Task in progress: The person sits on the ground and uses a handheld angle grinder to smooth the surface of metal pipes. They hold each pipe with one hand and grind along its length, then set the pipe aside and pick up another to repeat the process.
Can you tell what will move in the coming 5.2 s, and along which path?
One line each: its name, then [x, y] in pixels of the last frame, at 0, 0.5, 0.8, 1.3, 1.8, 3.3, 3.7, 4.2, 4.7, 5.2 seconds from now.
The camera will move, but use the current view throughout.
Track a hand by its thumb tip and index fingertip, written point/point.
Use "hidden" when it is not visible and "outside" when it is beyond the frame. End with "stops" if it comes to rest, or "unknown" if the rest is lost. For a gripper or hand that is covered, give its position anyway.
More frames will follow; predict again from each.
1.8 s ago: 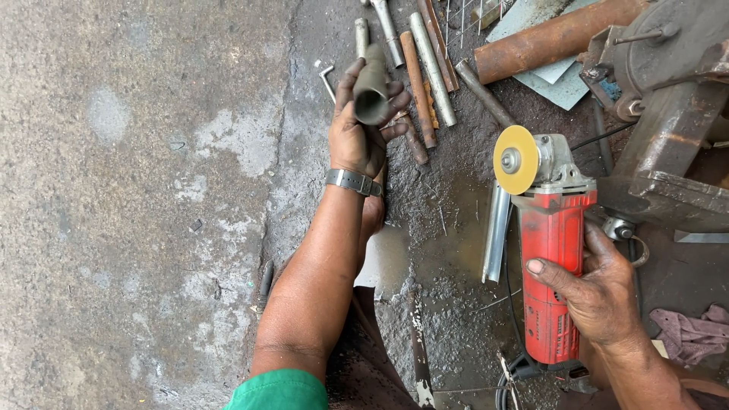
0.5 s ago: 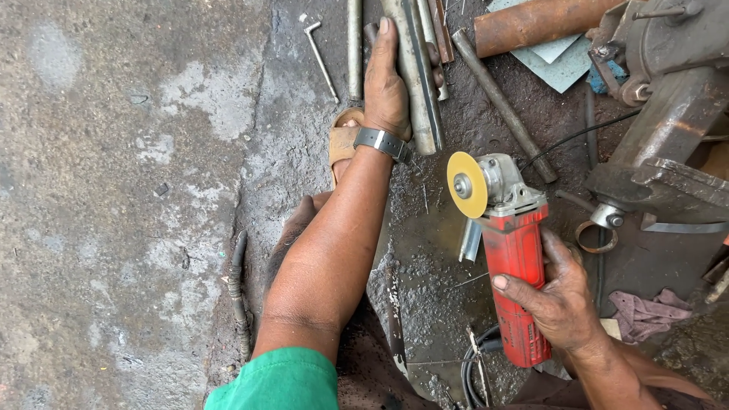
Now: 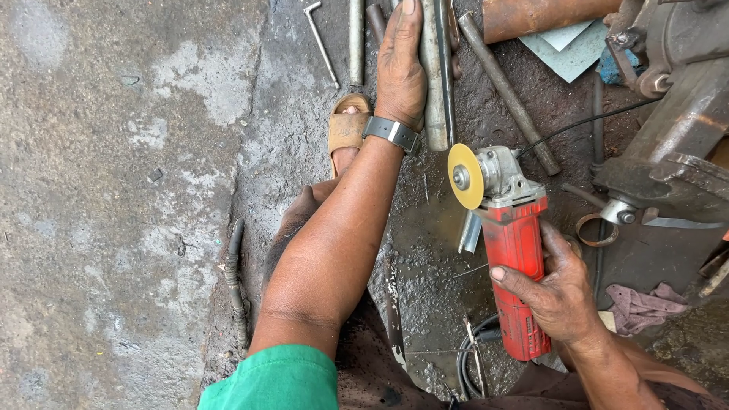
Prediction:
red angle grinder: [513, 247] [516, 233] [515, 236] [515, 239] [513, 241] [552, 195] [574, 179] [549, 191] [559, 179] [578, 168]
slit galvanized steel pipe: [436, 57] [455, 64] [458, 64] [463, 57] [466, 54] [500, 81] [493, 83] [487, 76] [502, 86] [507, 101]
left hand: [409, 1]/[441, 19] [439, 13]/outside [443, 11]/[462, 9] [452, 27]/[466, 17] [456, 39]/[467, 27] [475, 112]/[484, 86] [467, 122]/[476, 98] [465, 110]/[471, 89] [474, 127]/[478, 103] [478, 140]/[485, 117]
right hand: [497, 271]/[508, 227] [501, 255]/[515, 212] [499, 258]/[512, 222] [498, 256]/[508, 225] [497, 257]/[506, 223] [524, 207]/[551, 172] [557, 194]/[570, 158] [533, 209]/[545, 168] [541, 197]/[556, 155] [558, 187]/[574, 150]

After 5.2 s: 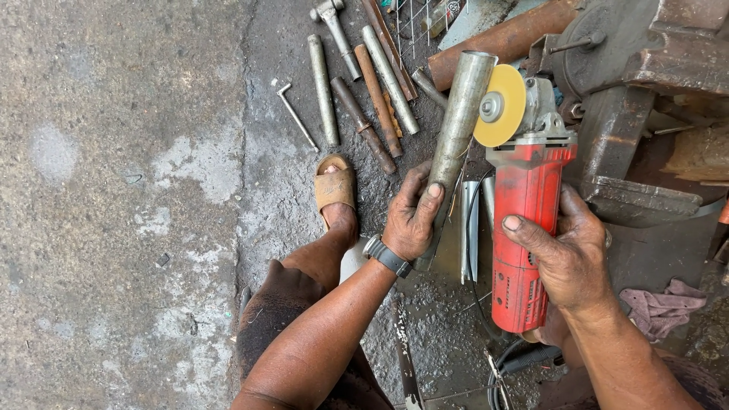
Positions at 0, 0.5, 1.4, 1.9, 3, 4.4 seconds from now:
red angle grinder: [525, 199] [526, 196] [483, 252] [478, 260] [483, 275] [492, 276]
slit galvanized steel pipe: [453, 150] [453, 155] [413, 128] [406, 128] [405, 133] [409, 135]
left hand: [436, 189]/[440, 166] [435, 191]/[439, 169] [395, 141]/[414, 130] [388, 132]/[402, 117] [384, 124]/[404, 124] [382, 108]/[405, 116]
right hand: [511, 220]/[520, 183] [511, 216]/[519, 181] [470, 273]/[474, 233] [466, 282]/[473, 245] [467, 298]/[474, 261] [478, 304]/[488, 270]

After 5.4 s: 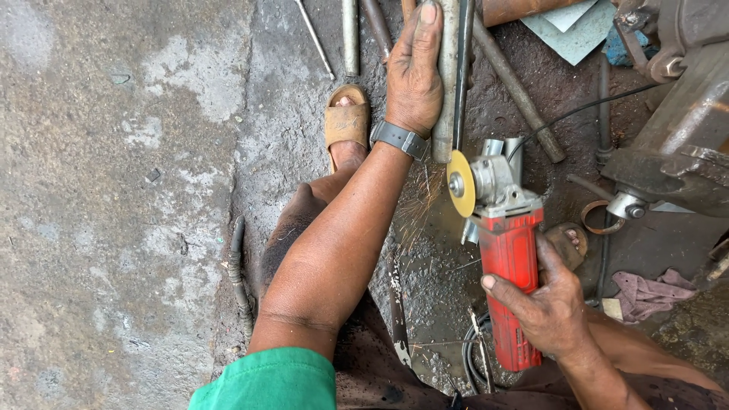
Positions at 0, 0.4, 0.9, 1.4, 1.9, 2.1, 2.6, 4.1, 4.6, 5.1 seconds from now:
red angle grinder: [508, 256] [510, 263] [522, 238] [520, 230] [522, 220] [528, 208] [534, 200] [521, 220] [523, 276] [540, 253]
slit galvanized steel pipe: [453, 59] [447, 55] [475, 62] [474, 63] [476, 60] [479, 62] [481, 64] [472, 59] [422, 33] [420, 35]
left hand: [429, 12]/[455, 33] [417, 4]/[451, 25] [454, 36]/[474, 17] [454, 41]/[471, 21] [457, 43]/[474, 22] [461, 46]/[479, 28] [464, 49]/[484, 34] [451, 46]/[463, 25] [392, 5]/[445, 14] outside
right hand: [486, 284]/[506, 236] [493, 286]/[510, 239] [503, 261]/[520, 228] [499, 252]/[517, 210] [500, 244]/[520, 201] [505, 234]/[530, 187] [510, 226]/[535, 176] [500, 245]/[519, 201] [507, 296]/[523, 248] [521, 276]/[540, 232]

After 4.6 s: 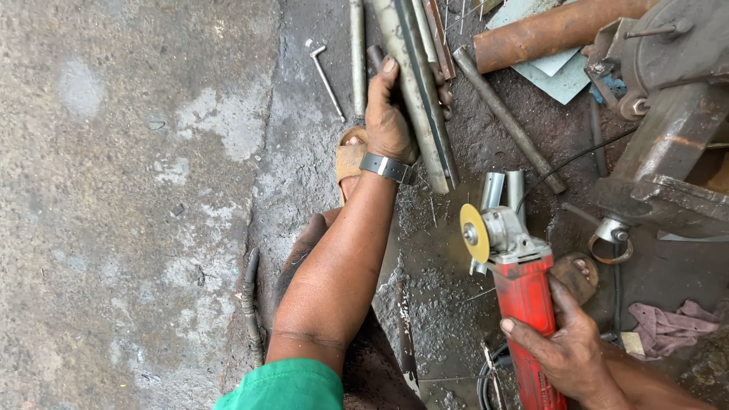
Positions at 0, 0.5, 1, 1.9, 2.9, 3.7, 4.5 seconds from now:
red angle grinder: [523, 302] [536, 278] [521, 261] [513, 253] [520, 243] [524, 232] [526, 225]
slit galvanized steel pipe: [415, 85] [413, 87] [428, 108] [440, 112] [464, 106] [467, 113] [473, 114]
left hand: [388, 64]/[433, 70] [378, 53]/[422, 40] [406, 57]/[434, 69] [428, 62]/[446, 75] [458, 80]/[474, 80] [451, 91]/[471, 106] [458, 103]/[476, 119]
right hand: [508, 321]/[522, 275] [519, 301]/[536, 258] [506, 283]/[523, 239] [497, 274]/[511, 234] [504, 262]/[518, 227] [507, 254]/[524, 210] [508, 247]/[526, 206]

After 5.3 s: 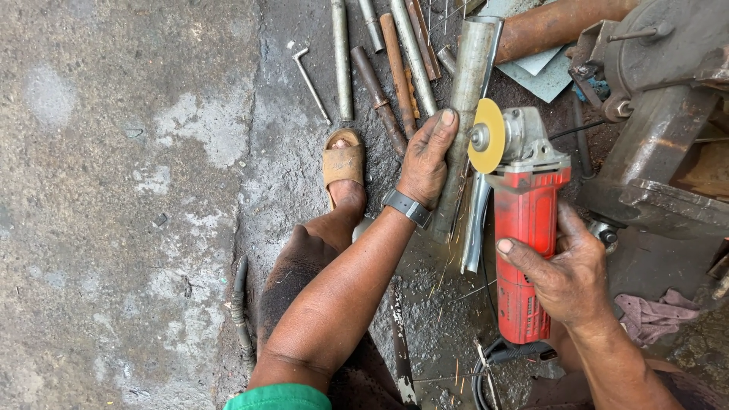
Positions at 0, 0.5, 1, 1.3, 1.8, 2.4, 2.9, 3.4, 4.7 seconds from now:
red angle grinder: [524, 221] [539, 203] [536, 199] [537, 197] [545, 187] [544, 187] [547, 182] [533, 197] [503, 234]
slit galvanized steel pipe: [464, 125] [469, 138] [467, 137] [468, 140] [470, 145] [470, 144] [472, 147] [465, 133] [442, 123]
left hand: [449, 117]/[462, 128] [457, 127]/[474, 138] [454, 128]/[468, 142] [455, 130]/[471, 141] [459, 135]/[470, 152] [457, 133]/[468, 151] [460, 136]/[471, 152] [451, 123]/[472, 131] [426, 94]/[438, 117]
right hand: [506, 245]/[524, 199] [518, 227]/[538, 180] [516, 223]/[535, 179] [516, 223]/[535, 178] [524, 213]/[546, 164] [522, 213]/[542, 169] [525, 208]/[548, 159] [511, 221]/[532, 176] [485, 258]/[499, 213]

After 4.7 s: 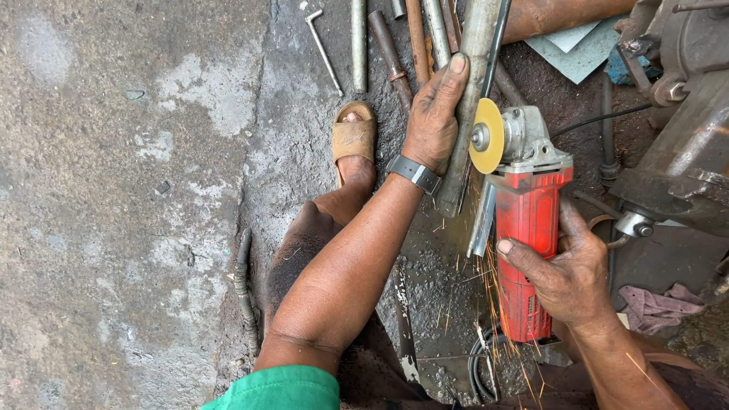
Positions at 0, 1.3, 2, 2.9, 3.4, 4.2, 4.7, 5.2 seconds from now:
red angle grinder: [526, 221] [508, 255] [508, 272] outside outside outside hidden hidden
slit galvanized steel pipe: [473, 97] [458, 103] [461, 106] [483, 264] outside outside outside [126, 363]
left hand: [459, 64]/[469, 90] [446, 43]/[463, 71] [449, 42]/[464, 62] [546, 302]/[520, 248] outside outside outside [55, 370]/[87, 335]
right hand: [506, 244]/[524, 199] [492, 276]/[503, 238] [494, 291]/[506, 249] outside outside outside unknown

